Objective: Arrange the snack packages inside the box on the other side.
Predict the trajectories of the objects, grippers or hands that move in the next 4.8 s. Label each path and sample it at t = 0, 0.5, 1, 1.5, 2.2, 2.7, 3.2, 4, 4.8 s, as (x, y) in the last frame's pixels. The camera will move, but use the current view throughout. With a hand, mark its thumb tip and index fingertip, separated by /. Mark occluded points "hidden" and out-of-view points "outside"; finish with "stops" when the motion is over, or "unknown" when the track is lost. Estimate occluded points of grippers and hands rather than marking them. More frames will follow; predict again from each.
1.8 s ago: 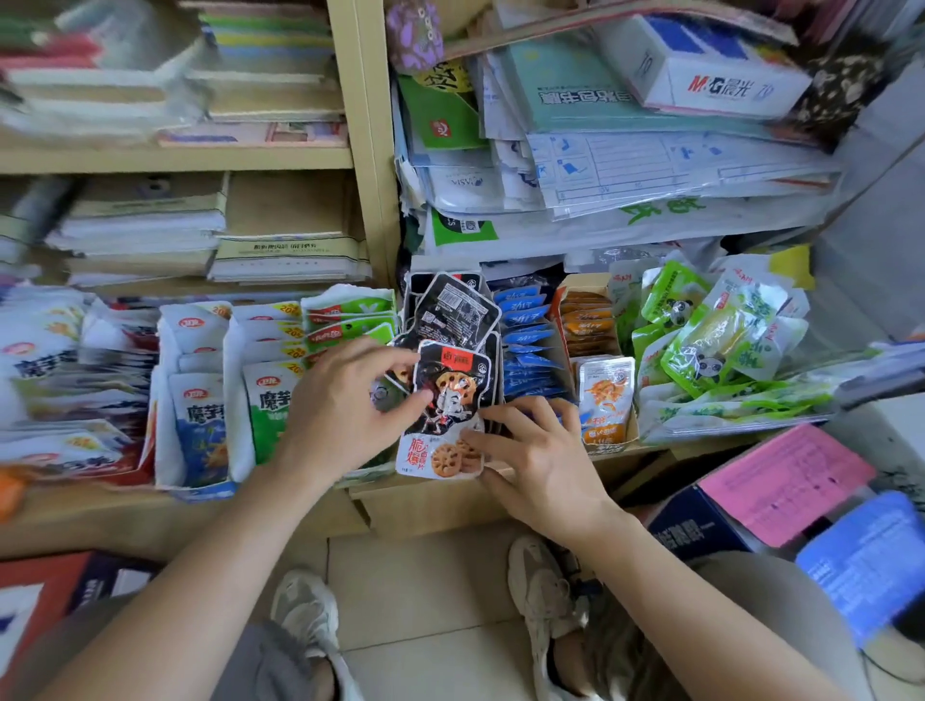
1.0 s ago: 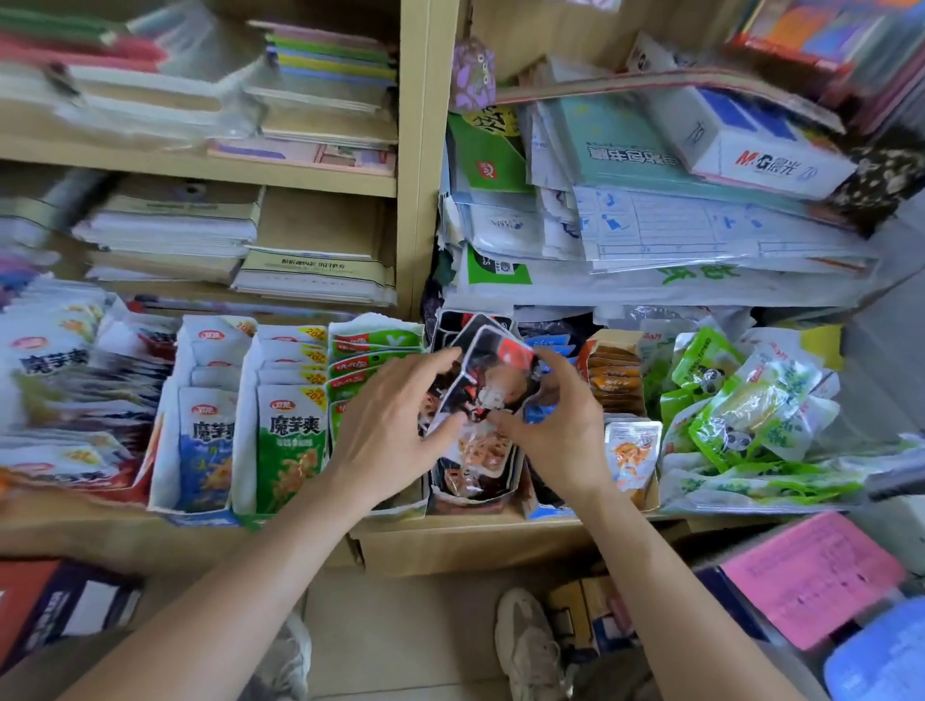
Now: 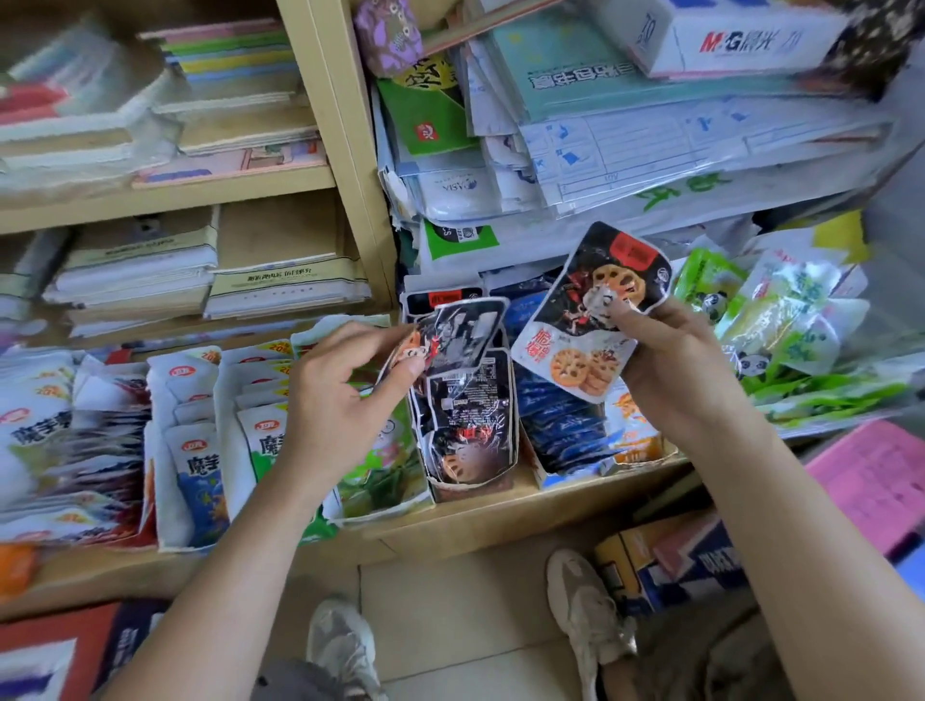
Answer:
black lotus root snack packet: (593, 311) (499, 374) (547, 364) (521, 366) (597, 324) (605, 318) (597, 315) (614, 306) (608, 311)
black lotus root snack packet: (448, 340) (439, 347) (463, 381) (455, 371) (545, 318) (551, 311) (546, 306) (567, 293) (564, 294)
black lotus root snack packet: (467, 419) (467, 419) (467, 419) (467, 419) (483, 413) (493, 427) (491, 442) (487, 428) (469, 384)
left hand: (413, 357)/(417, 340) (424, 365)/(445, 339) (465, 362)/(452, 342) (456, 348)/(456, 361) (493, 413)/(457, 322) (479, 427)/(472, 392) (462, 432)/(474, 382) (470, 419)/(487, 335) (451, 381)/(464, 342)
right hand: (611, 312)/(598, 300) (513, 365)/(500, 343) (551, 349)/(534, 323) (529, 362)/(524, 338) (605, 305)/(638, 296) (609, 298)/(644, 284) (603, 298)/(638, 287) (619, 286)/(656, 278) (615, 294)/(649, 271)

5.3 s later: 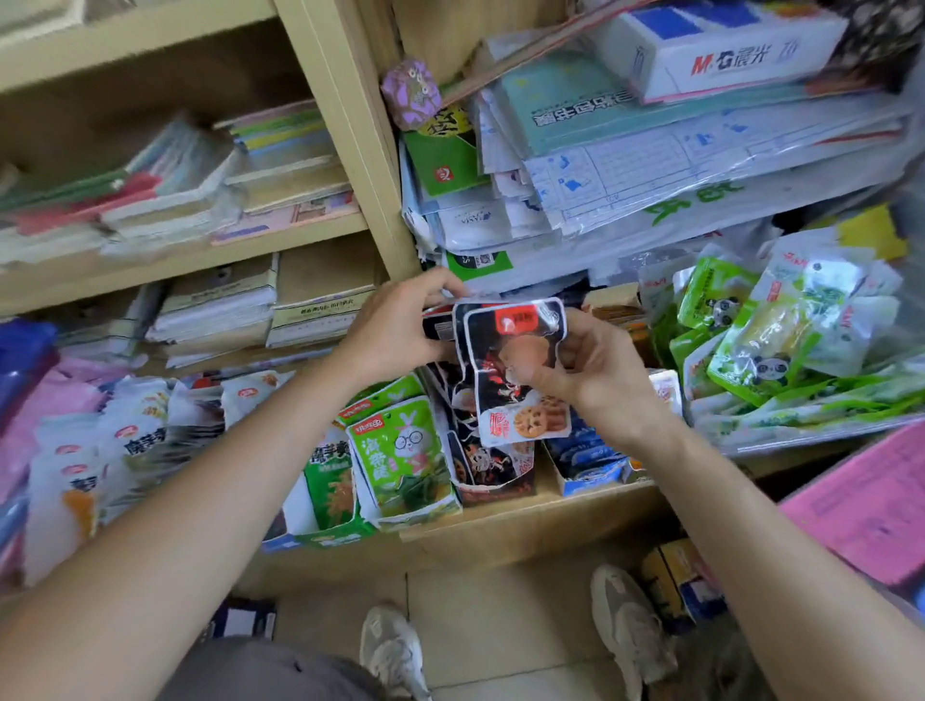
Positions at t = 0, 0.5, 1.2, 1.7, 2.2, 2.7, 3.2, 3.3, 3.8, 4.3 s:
black lotus root snack packet: (516, 370) (487, 376) (476, 424) (474, 428) (480, 434) (477, 440) (471, 440) (474, 440) (473, 428) (468, 413)
black lotus root snack packet: (465, 369) (434, 369) hidden hidden hidden hidden hidden hidden hidden hidden
black lotus root snack packet: (441, 325) (450, 306) (467, 316) (467, 316) (469, 324) (468, 344) (458, 345) (456, 345) (445, 346) (445, 346)
left hand: (475, 351)/(467, 298) (408, 342)/(420, 296) (463, 396)/(433, 306) (452, 398)/(440, 338) (470, 411)/(452, 356) (463, 417)/(443, 361) (475, 439)/(446, 335) (483, 451)/(451, 333) (474, 423)/(452, 332) (464, 411)/(456, 330)
right hand: (518, 371)/(522, 337) (486, 371)/(499, 342) (475, 405)/(502, 303) (479, 348)/(493, 272) (478, 297)/(483, 296) (471, 318)/(463, 312) (481, 412)/(457, 337) (483, 411)/(462, 333) (532, 467)/(522, 437) (542, 461)/(539, 470)

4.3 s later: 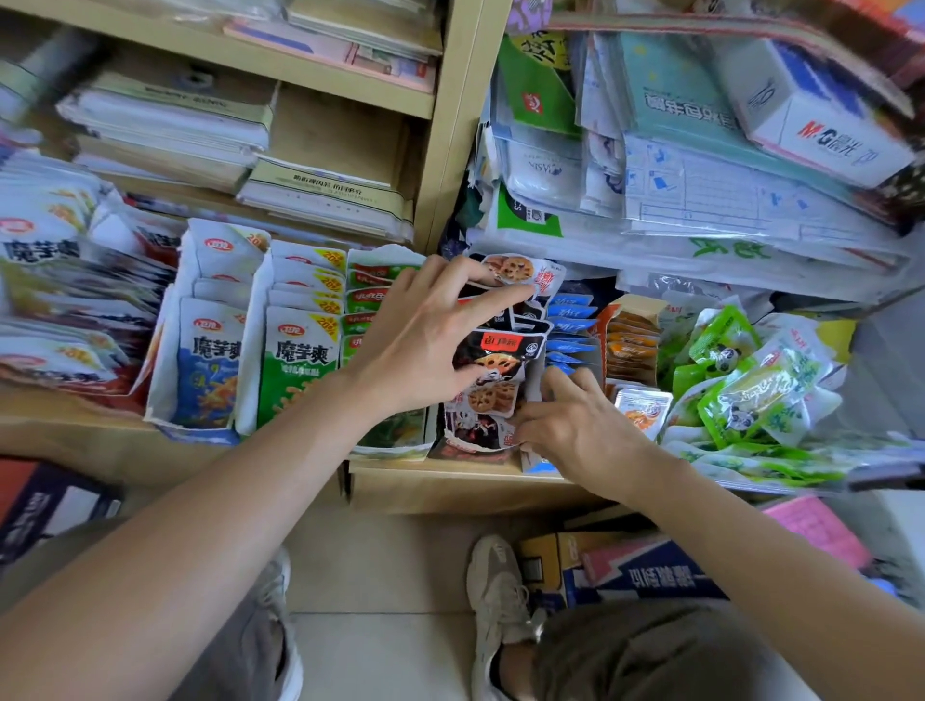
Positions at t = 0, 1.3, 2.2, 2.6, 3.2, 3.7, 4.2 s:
black lotus root snack packet: (494, 369) (489, 362) (500, 382) (492, 391) (496, 376) (502, 371) (502, 371)
black lotus root snack packet: (513, 285) (513, 285) (506, 312) (496, 320) (505, 308) stops
left hand: (482, 364)/(519, 278) (454, 336)/(451, 316) (500, 375)/(490, 339) (493, 371)/(485, 334) (499, 354)/(494, 295) (487, 418)/(463, 325) (472, 420)/(455, 349)
right hand: (531, 437)/(524, 445) (522, 388)/(531, 345) (535, 298)/(531, 297) (521, 311)/(521, 296) (583, 353)/(583, 319) (504, 427)/(548, 348) (513, 419)/(555, 347)

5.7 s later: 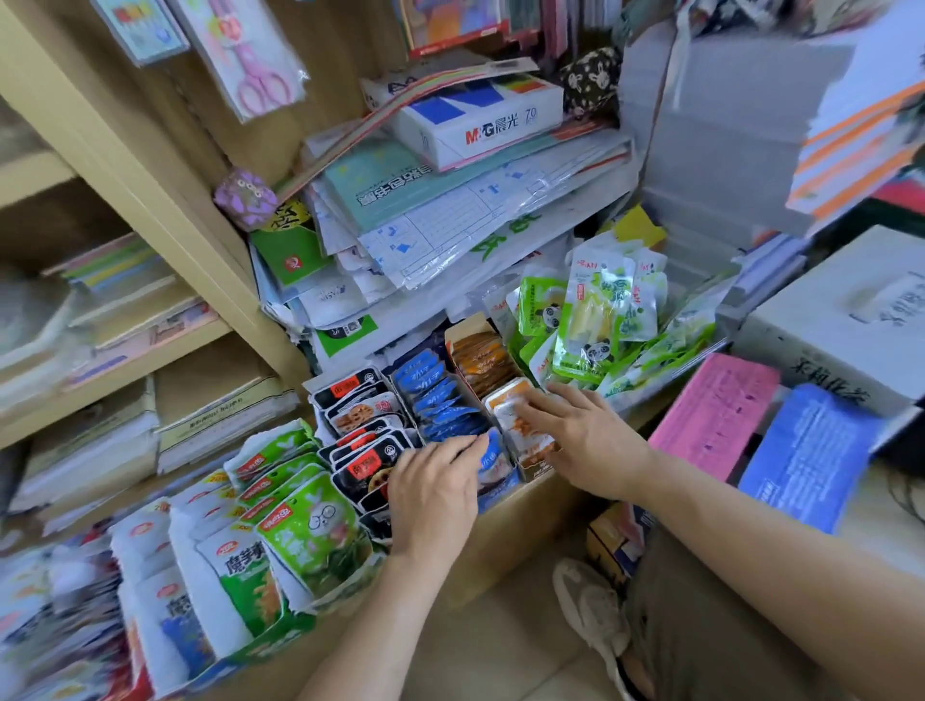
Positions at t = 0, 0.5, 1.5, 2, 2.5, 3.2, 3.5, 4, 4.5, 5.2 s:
green panda snack packet: (593, 315) (593, 315) (588, 313) (570, 312) (555, 341) (564, 332) (596, 319) (656, 325) (751, 303) (711, 312)
green panda snack packet: hidden hidden hidden (658, 296) (620, 318) stops
left hand: (468, 465)/(477, 438) (533, 422)/(502, 369) (604, 318)/(578, 279) (572, 297)/(560, 292) (552, 344)/(518, 299) (529, 320)/(521, 317) (575, 324)/(553, 307) (629, 345)/(600, 316) (652, 389)/(618, 331) (651, 376)/(637, 368)
right hand: (549, 454)/(516, 403) (573, 418)/(552, 381) (681, 361)/(677, 311) (692, 325)/(694, 335) (703, 354)/(719, 377) (702, 329)/(702, 333) (730, 296)/(739, 282) (705, 327)/(708, 314) (777, 284)/(774, 269) (742, 275)/(742, 266)

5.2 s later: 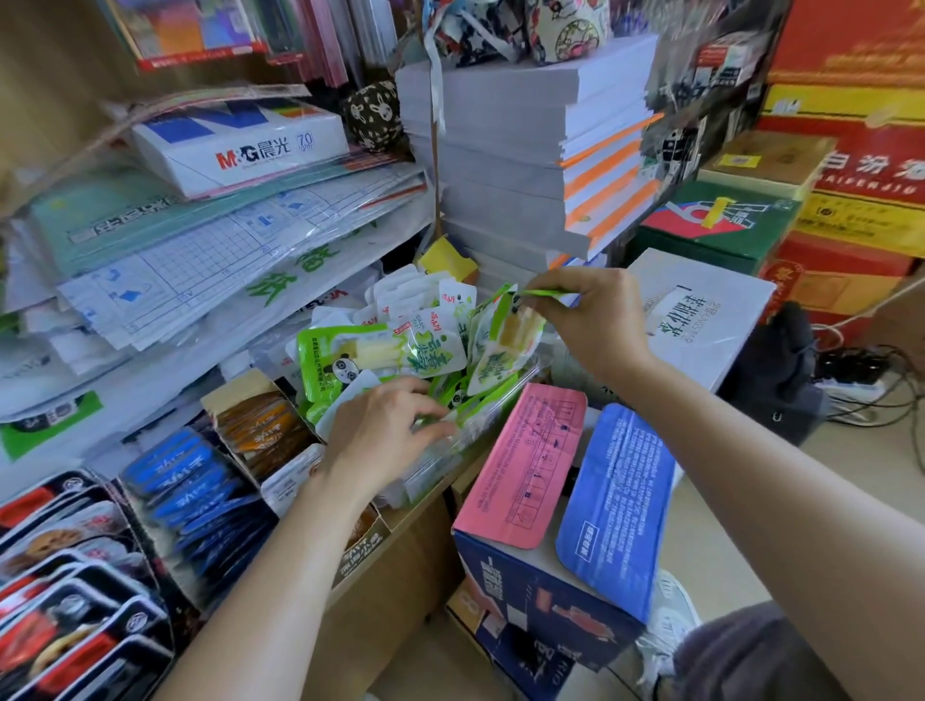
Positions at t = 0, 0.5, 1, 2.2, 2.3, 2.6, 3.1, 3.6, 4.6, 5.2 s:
green panda snack packet: hidden (454, 413) (439, 404) (475, 386) (467, 387) (413, 431) (392, 434) (379, 441) (397, 434) (403, 432)
green panda snack packet: hidden hidden hidden hidden hidden hidden hidden hidden (446, 382) (411, 343)
left hand: (462, 420)/(451, 412) (414, 428)/(417, 433) (387, 430)/(393, 429) (417, 419)/(410, 427) (407, 422)/(401, 435) (404, 428)/(369, 356) (374, 426)/(350, 386) (351, 447)/(322, 420) (374, 433)/(366, 414) (386, 415)/(373, 410)
right hand: (529, 297)/(528, 287) (522, 323)/(533, 303) (476, 391)/(479, 334) (503, 353)/(506, 333) (495, 350)/(495, 333) (416, 383)/(405, 371) (473, 359)/(463, 335) (440, 411)/(431, 369) (428, 387)/(428, 376) (439, 334)/(426, 289)

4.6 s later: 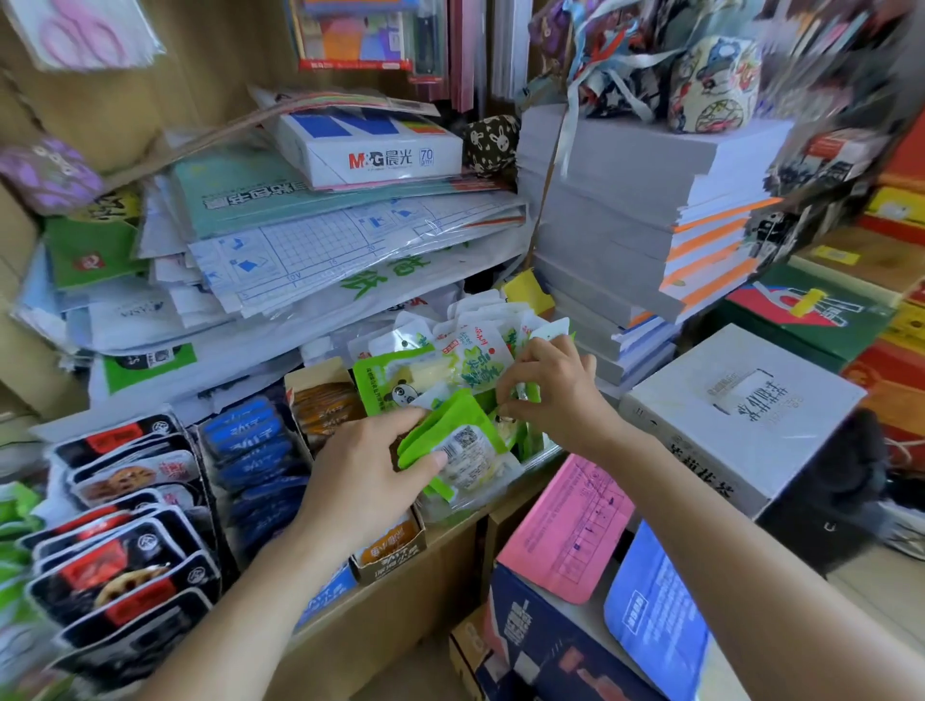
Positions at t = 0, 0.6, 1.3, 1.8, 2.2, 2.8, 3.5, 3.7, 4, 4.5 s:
green panda snack packet: (462, 452) (467, 452) (464, 452) (468, 456) (466, 455) (480, 475) (482, 479) (472, 471) (470, 464) (464, 454)
green panda snack packet: (515, 412) (492, 367) (463, 369) (445, 397) (443, 401) hidden hidden hidden hidden hidden
green panda snack packet: hidden hidden hidden hidden hidden (481, 403) (446, 392) (480, 412) (467, 402) (500, 412)
left hand: (447, 447)/(439, 427) (457, 432)/(446, 424) (458, 435)/(439, 434) (465, 431)/(432, 375) (457, 431)/(441, 403) (502, 456)/(489, 447) (426, 389)/(428, 389) (440, 441)/(442, 443) (406, 428)/(436, 398) (470, 457)/(473, 413)
right hand: (495, 413)/(499, 402) (522, 365)/(518, 319) (471, 358)/(475, 368) (462, 381)/(450, 373) (473, 421)/(462, 378) (509, 447)/(504, 430) (530, 463)/(526, 449) (516, 449)/(518, 437) (497, 449)/(506, 406) (480, 446)/(483, 389)

